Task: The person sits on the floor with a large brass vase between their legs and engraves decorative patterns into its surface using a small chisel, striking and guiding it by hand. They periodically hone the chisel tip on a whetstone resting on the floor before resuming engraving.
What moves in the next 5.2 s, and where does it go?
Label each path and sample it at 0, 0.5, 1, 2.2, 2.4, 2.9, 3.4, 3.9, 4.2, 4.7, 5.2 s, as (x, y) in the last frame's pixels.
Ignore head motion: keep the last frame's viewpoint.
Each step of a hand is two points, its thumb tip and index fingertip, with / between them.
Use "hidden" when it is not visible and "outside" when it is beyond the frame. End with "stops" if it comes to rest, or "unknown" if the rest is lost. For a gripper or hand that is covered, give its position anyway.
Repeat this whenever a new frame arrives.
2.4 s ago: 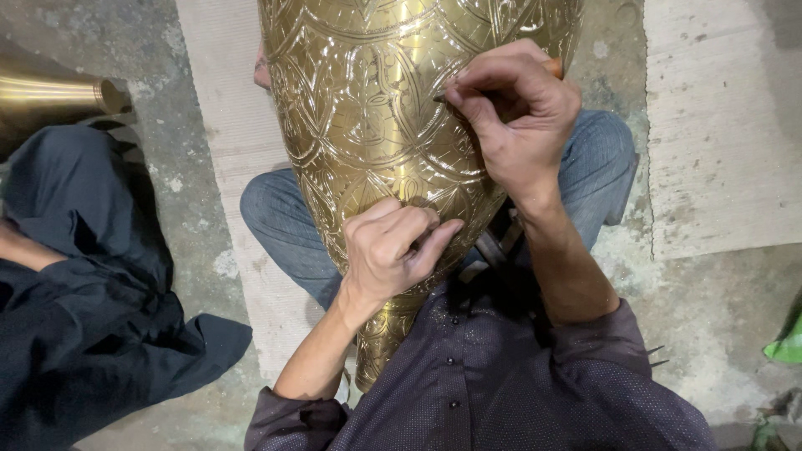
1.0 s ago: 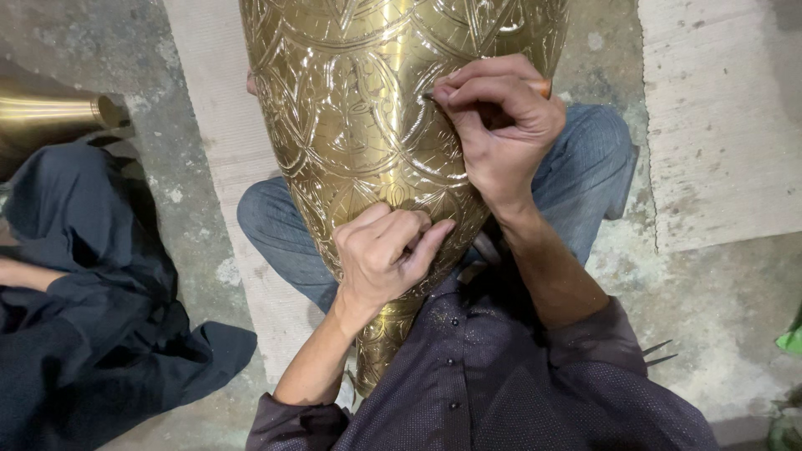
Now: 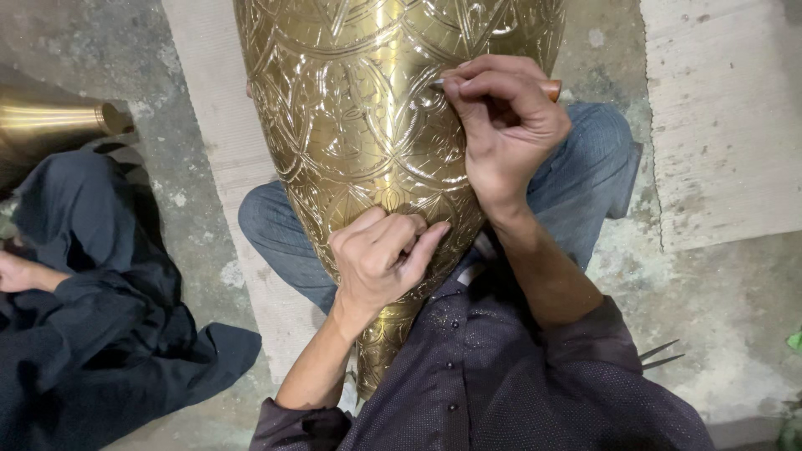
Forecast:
small chisel with orange handle: (497, 86) (491, 89) (496, 97) (499, 81) (500, 84) (503, 85) (505, 75) (472, 55) (470, 60) (467, 67) (469, 67)
right hand: (452, 81)/(461, 85) (443, 86)/(452, 91) (446, 88)/(455, 97) (451, 77)/(459, 82) (452, 80)/(458, 85) (456, 75)/(464, 82) (462, 63)/(469, 65) (425, 60)/(433, 54) (421, 64)/(428, 63) (419, 68)/(424, 71) (418, 69)/(423, 73)

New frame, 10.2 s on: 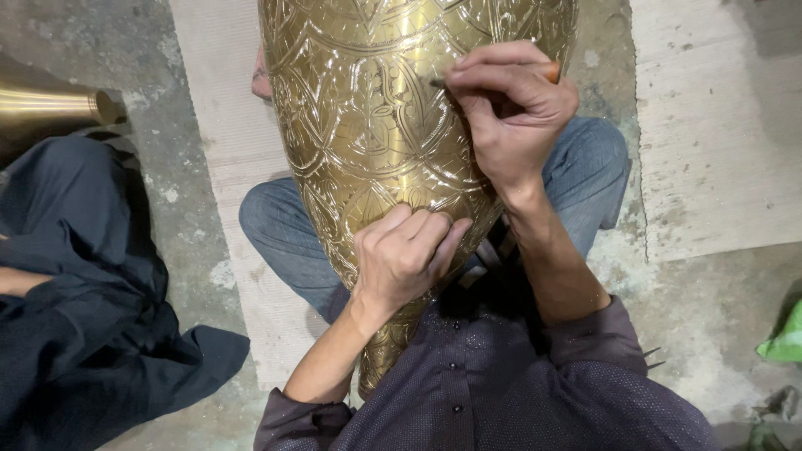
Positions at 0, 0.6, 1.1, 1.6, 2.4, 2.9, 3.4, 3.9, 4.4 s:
right hand: (450, 75)/(456, 79) (453, 70)/(457, 74) (451, 71)/(455, 73) (451, 78)/(457, 82) (448, 66)/(451, 70) (448, 70)/(451, 75) (446, 58)/(449, 61) (444, 67)/(447, 71) (465, 69)/(472, 70)

